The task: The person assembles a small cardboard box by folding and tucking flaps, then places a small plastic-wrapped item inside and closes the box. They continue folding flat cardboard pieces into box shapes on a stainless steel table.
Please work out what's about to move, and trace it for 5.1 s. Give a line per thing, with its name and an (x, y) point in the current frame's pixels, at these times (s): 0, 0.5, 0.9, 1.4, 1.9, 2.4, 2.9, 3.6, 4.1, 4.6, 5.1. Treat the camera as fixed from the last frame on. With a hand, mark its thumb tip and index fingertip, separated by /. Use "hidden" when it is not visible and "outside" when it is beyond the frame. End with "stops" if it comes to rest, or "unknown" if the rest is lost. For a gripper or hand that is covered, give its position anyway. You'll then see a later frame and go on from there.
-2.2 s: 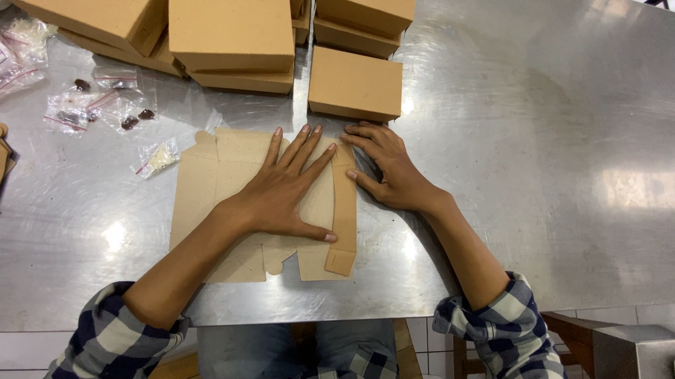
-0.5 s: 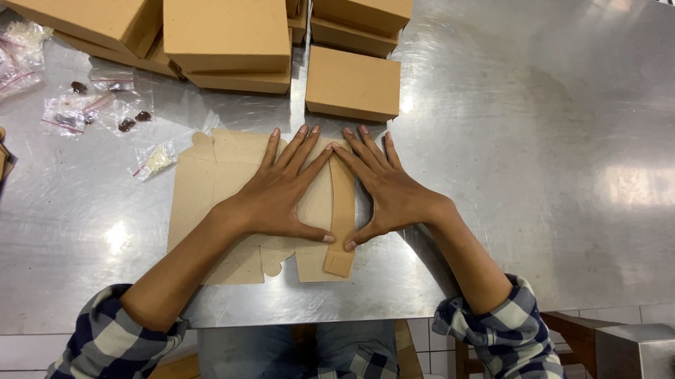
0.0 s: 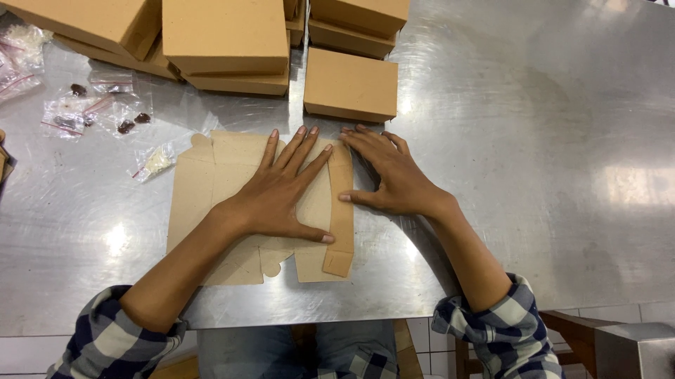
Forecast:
left hand: (335, 246)/(332, 149) (335, 246)/(332, 149) (335, 246)/(332, 149) (335, 246)/(332, 148) (334, 246)/(333, 148) (335, 245)/(332, 148) (335, 246)/(332, 149) (338, 199)/(332, 144) (320, 192)/(318, 153) (224, 305)/(185, 258) (228, 312)/(200, 274)
right hand: (341, 203)/(340, 137) (348, 169)/(343, 135) (348, 182)/(342, 135) (345, 205)/(340, 138) (343, 237)/(336, 142) (342, 243)/(337, 141) (348, 189)/(344, 135) (351, 170)/(345, 138) (343, 224)/(348, 181) (341, 257)/(345, 221) (341, 264)/(350, 226)

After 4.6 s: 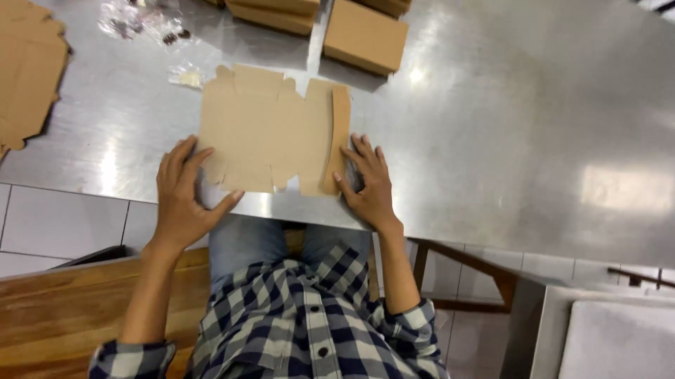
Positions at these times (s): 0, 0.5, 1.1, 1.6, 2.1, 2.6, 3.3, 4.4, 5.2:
flat die-cut cardboard box blank: (274, 132) (276, 128) (294, 136) (259, 163) (281, 142) (278, 135) stops
left hand: (243, 194)/(218, 153) (244, 200)/(227, 168) (216, 172)/(219, 166) (147, 154)/(139, 150) (204, 108)/(168, 72) (326, 170)/(323, 133) (333, 185)/(334, 132) (330, 192)/(333, 139) (329, 166)/(340, 93)
right hand: (334, 176)/(341, 149) (332, 182)/(344, 153) (385, 178)/(391, 158) (362, 194)/(361, 175) (352, 156)/(359, 146) (354, 153)/(359, 136) (325, 174)/(340, 131) (338, 138)/(364, 98) (345, 108)/(352, 92)

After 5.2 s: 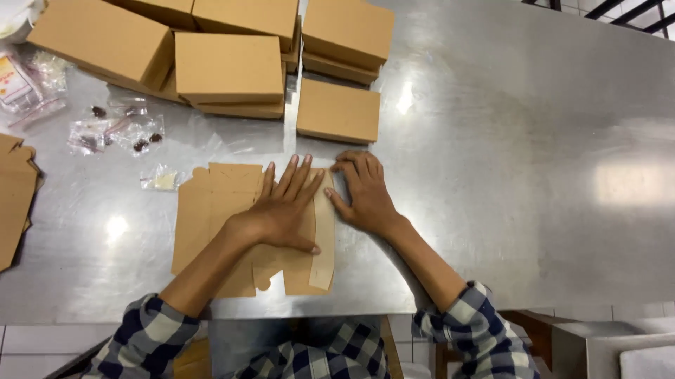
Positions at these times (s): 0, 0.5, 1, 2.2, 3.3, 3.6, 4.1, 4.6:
right hand: (326, 191)/(331, 173) (324, 202)/(326, 173) (325, 258)/(322, 175) (327, 197)/(332, 163) (322, 265)/(325, 168) (321, 247)/(328, 165) (322, 210)/(330, 163) (325, 204)/(331, 161)

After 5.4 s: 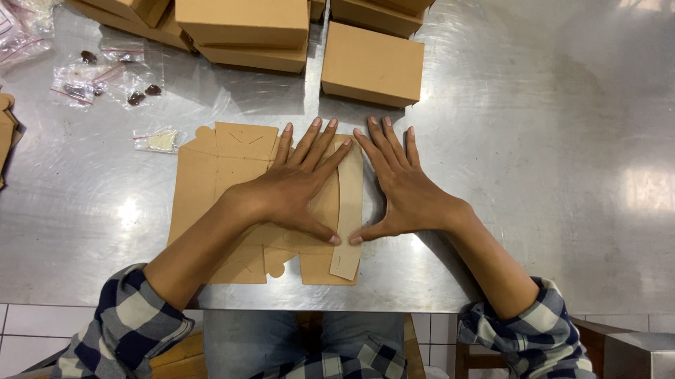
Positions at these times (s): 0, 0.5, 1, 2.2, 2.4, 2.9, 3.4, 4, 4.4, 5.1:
flat die-cut cardboard box blank: (266, 204) (266, 204) (267, 207) (267, 207) (267, 206) (268, 207) (270, 207) (290, 225) (303, 245) (259, 205)
left hand: (337, 248)/(351, 140) (337, 249)/(352, 139) (338, 248)/(352, 140) (340, 250)/(353, 138) (339, 249)/(352, 138) (340, 254)/(351, 144) (321, 220)/(317, 158) (249, 317)/(218, 227) (200, 283)/(208, 268) (161, 154)/(152, 145)
right hand: (350, 247)/(356, 130) (353, 215)/(356, 131) (359, 160)/(364, 128) (351, 251)/(355, 131) (352, 249)/(354, 131) (355, 196)/(364, 122) (365, 166)/(359, 135) (379, 190)/(387, 191) (392, 184)/(411, 176) (347, 238)/(344, 224)

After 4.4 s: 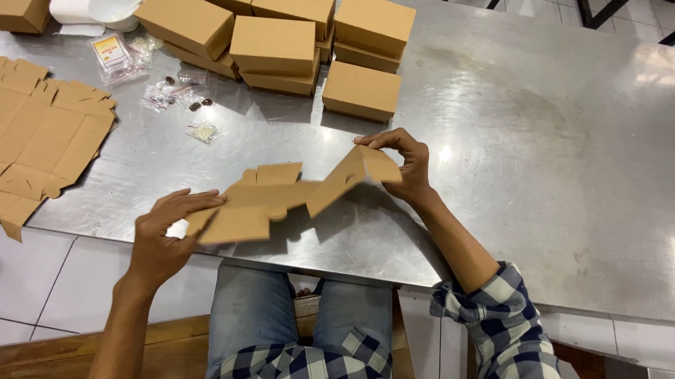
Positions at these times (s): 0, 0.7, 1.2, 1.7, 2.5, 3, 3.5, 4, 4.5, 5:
flat die-cut cardboard box blank: (290, 195) (265, 177) (274, 181) (277, 185) (275, 176) (271, 171) stops
left hand: (215, 218)/(222, 204) (204, 138)/(199, 133) (225, 143)/(223, 131) (238, 140)/(243, 121) (337, 205)/(334, 127) (331, 208)/(331, 126) stops
right hand: (358, 156)/(370, 148) (326, 201)/(326, 193) (355, 170)/(352, 160) (357, 203)/(347, 189) (344, 210)/(337, 199) (335, 220)/(318, 163) (338, 216)/(321, 163) (334, 196)/(322, 163) (337, 207)/(321, 162) (337, 211)/(321, 162)

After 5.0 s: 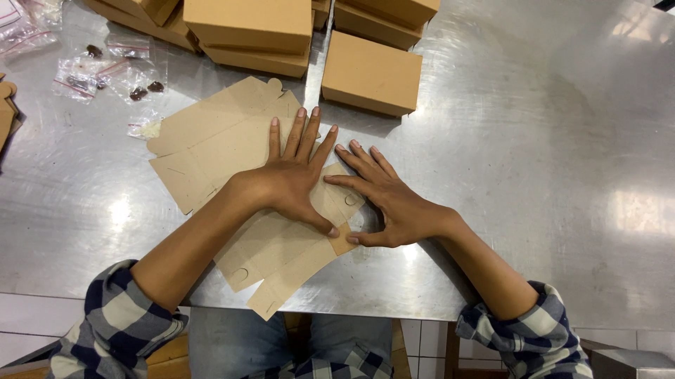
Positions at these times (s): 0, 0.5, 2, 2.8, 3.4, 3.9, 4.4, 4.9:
flat die-cut cardboard box blank: (257, 194) (258, 194) (255, 203) (261, 201) (319, 209) (368, 160) (378, 140) (388, 136)
closed brown cardboard box: (371, 74) (371, 74) (327, 12) outside stops
left hand: (339, 242)/(333, 126) (340, 243)/(334, 126) (328, 248)/(325, 132) (321, 246)/(324, 128) (399, 271)/(409, 176) (445, 196)/(446, 129) (443, 166)/(452, 125) (427, 207)/(418, 146)
right hand: (347, 244)/(324, 180) (343, 231)/(325, 180) (320, 67)/outside outside (406, 126)/(399, 126) (448, 114)/(439, 111) (461, 126)/(452, 112) (421, 230)/(417, 139)

